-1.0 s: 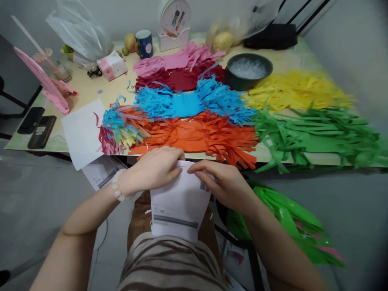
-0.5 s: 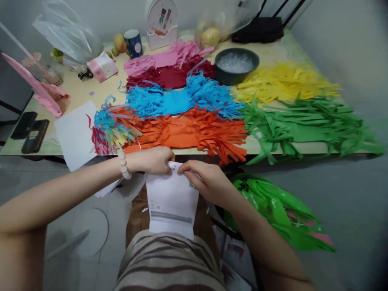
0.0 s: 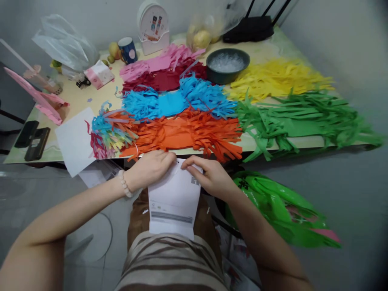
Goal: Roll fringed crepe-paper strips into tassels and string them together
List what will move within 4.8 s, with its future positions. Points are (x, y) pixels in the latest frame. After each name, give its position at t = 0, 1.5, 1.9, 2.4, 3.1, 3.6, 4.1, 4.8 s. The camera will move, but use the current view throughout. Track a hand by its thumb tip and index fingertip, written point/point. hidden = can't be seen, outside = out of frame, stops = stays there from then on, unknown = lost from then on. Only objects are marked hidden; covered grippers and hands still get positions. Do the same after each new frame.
white tassel garland packaging box: (173, 199) hidden hidden hidden (128, 170) (142, 193) (140, 193) (142, 197)
dark smartphone with round camera and label: (37, 144) (7, 158) (46, 181) (27, 163) (41, 152) stops
left hand: (173, 164)/(173, 161) (0, 159)/(26, 153) (45, 180)/(59, 172) (15, 164)/(38, 160) (89, 144)/(91, 136) (154, 156)/(151, 162) (139, 171)/(135, 173) (140, 174)/(138, 177)

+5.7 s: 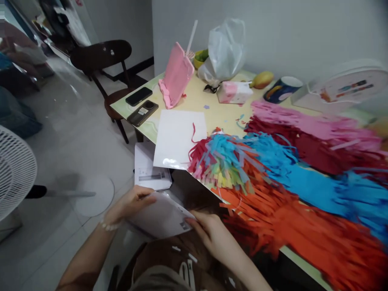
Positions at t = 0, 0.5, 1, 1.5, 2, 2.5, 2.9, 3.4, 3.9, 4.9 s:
white tassel garland packaging box: (159, 215) (148, 188) (131, 174) (130, 174) (129, 175) (126, 177) (141, 179) (201, 270) (217, 273) (166, 133)
bunch of multicolored paper tassels: (223, 162) (223, 162) (223, 162) (223, 162) (223, 162) (223, 162) (223, 162) (223, 162) (223, 162) (215, 156)
left hand: (159, 197)/(148, 206) (157, 182)/(156, 188) (166, 169)/(161, 171) (167, 168)/(162, 172) (167, 168)/(162, 172) (167, 166)/(164, 170) (137, 166)/(141, 173) (166, 218)/(164, 233) (188, 233)/(179, 239) (172, 159)/(172, 145)
right hand: (186, 216)/(188, 232) (178, 179)/(175, 172) (180, 157)/(179, 145) (181, 146)/(176, 138) (182, 139)/(176, 133) (181, 140)/(179, 133) (183, 134)/(190, 125) (216, 230)/(233, 210) (236, 225)/(255, 207) (209, 160)/(212, 145)

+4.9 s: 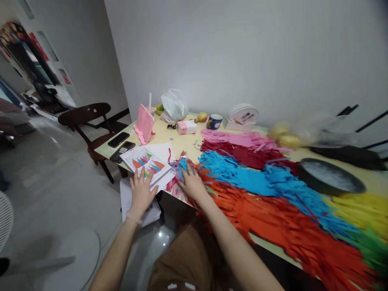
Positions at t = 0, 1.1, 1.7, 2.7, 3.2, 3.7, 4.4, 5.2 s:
white tassel garland packaging box: (145, 164) (161, 165) (163, 169) (165, 190) (197, 248) (209, 243) (218, 216) (214, 245)
bunch of multicolored paper tassels: (185, 175) (183, 204) (177, 204) (202, 214) hidden hidden (240, 198) (224, 211)
left hand: (154, 184)/(152, 173) (160, 183)/(163, 174) (162, 187)/(165, 178) (141, 176)/(135, 168) (163, 211)/(164, 197) (162, 219)/(159, 198) (210, 258)/(201, 231) (210, 255)/(198, 238)
right hand: (182, 179)/(182, 167) (198, 211)/(179, 203) (187, 207)/(175, 201) (201, 217)/(184, 211) unknown

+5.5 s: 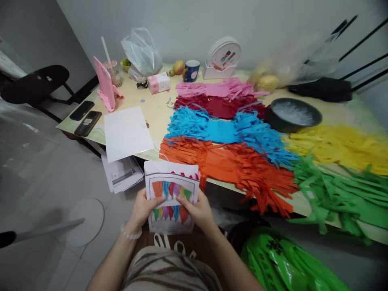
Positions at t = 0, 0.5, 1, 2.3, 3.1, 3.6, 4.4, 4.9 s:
white tassel garland packaging box: (172, 200) (177, 204) (177, 202) (180, 202) (182, 206) (182, 209) stops
bunch of multicolored paper tassels: (187, 175) (189, 176) (191, 177) (192, 173) (195, 179) (197, 181) (192, 177) (193, 180)
left hand: (166, 199)/(163, 191) (173, 208)/(168, 198) (173, 208)/(169, 197) (158, 175)/(156, 169) (162, 175)/(158, 165) (164, 179)/(165, 173) (165, 174)/(169, 169) (166, 179)/(171, 175)
right hand: (178, 195)/(180, 183) (174, 167)/(174, 170) (174, 164)/(172, 170) (205, 178)/(205, 175) (207, 182)/(207, 171) (207, 186)/(204, 180) (204, 181)/(209, 178) (206, 180)/(208, 180)

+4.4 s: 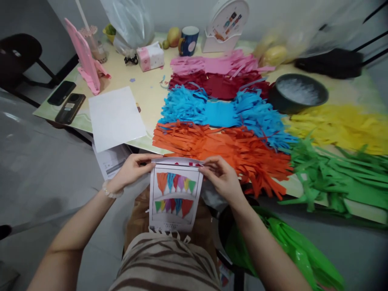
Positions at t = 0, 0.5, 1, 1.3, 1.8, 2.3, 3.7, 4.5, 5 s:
white tassel garland packaging box: (175, 196) (176, 198) (177, 201) (178, 201) (179, 201) (180, 204) (152, 203) (130, 165) (136, 160)
left hand: (158, 164)/(162, 158) (160, 168)/(164, 164) (162, 172)/(169, 169) (164, 170)/(173, 164) (167, 168)/(175, 165) (165, 170)/(175, 165) (151, 186)/(159, 171) (133, 159)/(134, 160) (134, 158)/(137, 158)
right hand: (199, 168)/(205, 165) (202, 168)/(204, 167) (200, 174)/(195, 171) (201, 172)/(194, 169) (204, 172)/(195, 171) (203, 175)/(194, 173) (166, 186)/(153, 181) (143, 135)/(138, 130) (134, 137)/(129, 134)

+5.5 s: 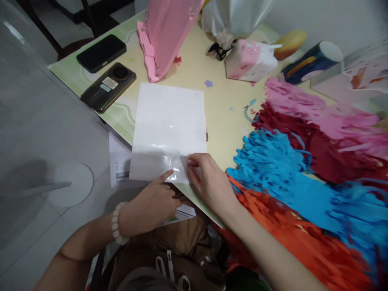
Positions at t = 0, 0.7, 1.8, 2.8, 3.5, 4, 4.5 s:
white tassel garland packaging box: (181, 213) (180, 214) (155, 239) outside outside outside hidden
left hand: (177, 208)/(182, 208) (177, 209)/(177, 210) (177, 221)/(180, 213) outside outside unknown
right hand: (193, 167)/(188, 160) (195, 153)/(187, 143) (248, 165)/(258, 145) outside outside outside unknown

